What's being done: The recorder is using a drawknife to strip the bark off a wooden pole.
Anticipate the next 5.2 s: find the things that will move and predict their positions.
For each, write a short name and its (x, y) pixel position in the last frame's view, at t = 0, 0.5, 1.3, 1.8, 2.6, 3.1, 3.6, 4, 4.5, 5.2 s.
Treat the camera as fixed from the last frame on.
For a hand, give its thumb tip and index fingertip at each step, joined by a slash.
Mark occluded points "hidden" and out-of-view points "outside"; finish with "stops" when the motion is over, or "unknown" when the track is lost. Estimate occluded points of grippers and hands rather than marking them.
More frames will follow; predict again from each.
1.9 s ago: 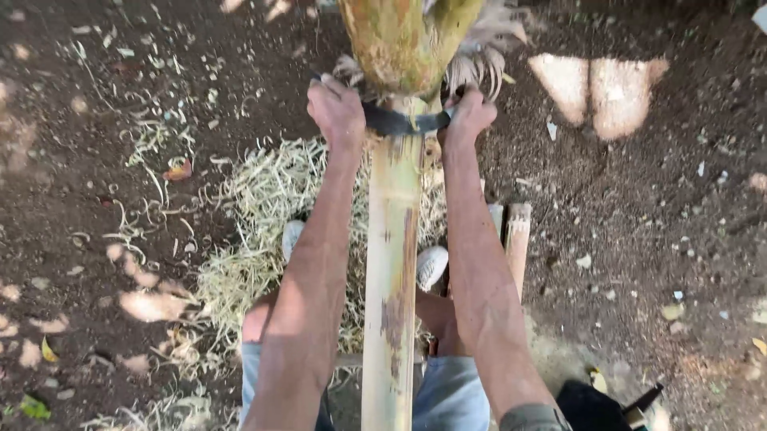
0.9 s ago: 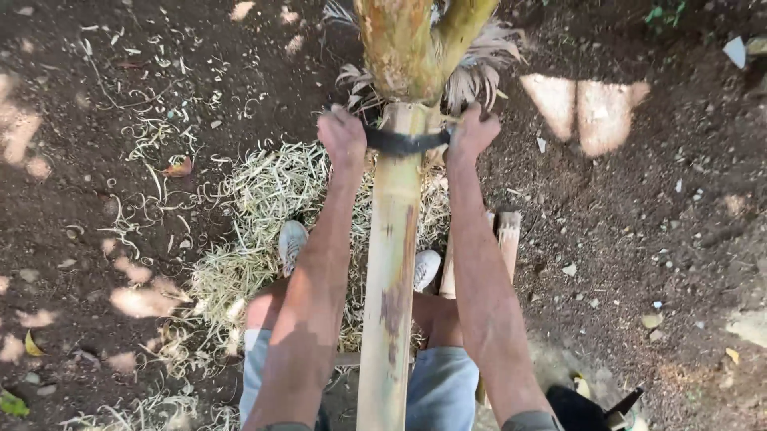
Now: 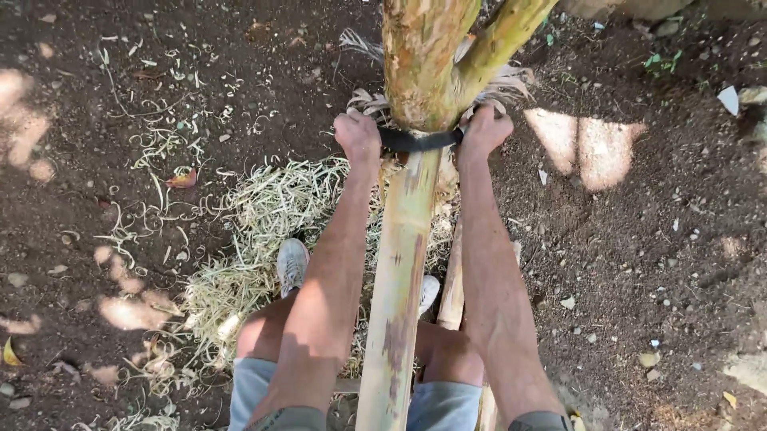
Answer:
curved dark drawknife blade: (417, 141) (412, 175) (419, 129) (416, 165) (416, 127) (416, 160) (412, 216) (409, 227) (412, 196) (427, 158)
pale bamboo pole: (399, 290) (399, 290) (399, 290) (399, 290) (399, 290) (399, 290) (405, 308) (415, 308) (405, 289) (405, 289)
left hand: (352, 107)/(359, 124) (347, 142)/(359, 154) (350, 90)/(359, 105) (353, 126)/(364, 140) (350, 98)/(362, 111) (355, 115)/(360, 129) (410, 343)/(411, 320) (428, 348)/(416, 320) (386, 269)/(381, 262) (359, 115)/(367, 131)
right hand: (486, 98)/(487, 105) (482, 134)/(481, 137) (485, 94)/(480, 99) (485, 128)/(483, 129) (491, 83)/(487, 90) (489, 121)/(487, 122) (491, 194)/(488, 195) (489, 192)/(489, 194) (496, 167)/(494, 174) (498, 120)/(494, 125)

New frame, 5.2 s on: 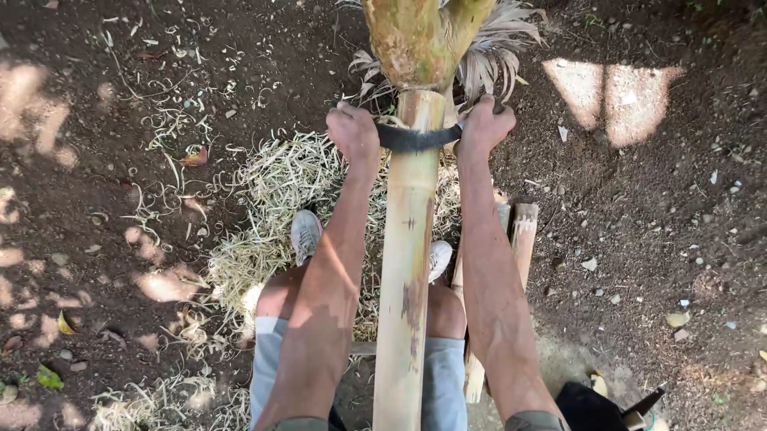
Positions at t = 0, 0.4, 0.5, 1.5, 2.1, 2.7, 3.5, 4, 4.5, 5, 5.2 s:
curved dark drawknife blade: (416, 140) (420, 115) (418, 108) (406, 154) (408, 127) (407, 128) (410, 154) (417, 121) (411, 189) (410, 150) (412, 135)
left hand: (343, 101)/(353, 116) (358, 81)/(360, 92) (357, 76)/(354, 86) (334, 118)/(345, 135) (338, 92)/(348, 110) (335, 83)/(347, 103) (340, 110)/(353, 126) (355, 85)/(356, 98) (344, 140)/(353, 154) (340, 104)/(347, 120) (343, 92)/(355, 109)
right hand: (488, 96)/(484, 101) (491, 72)/(494, 80) (488, 74)/(488, 81) (479, 108)/(478, 114) (483, 77)/(484, 85) (484, 91)/(483, 98) (480, 114)/(476, 118) (485, 91)/(479, 94) (477, 157)/(473, 159) (479, 110)/(473, 117) (482, 94)/(472, 101)

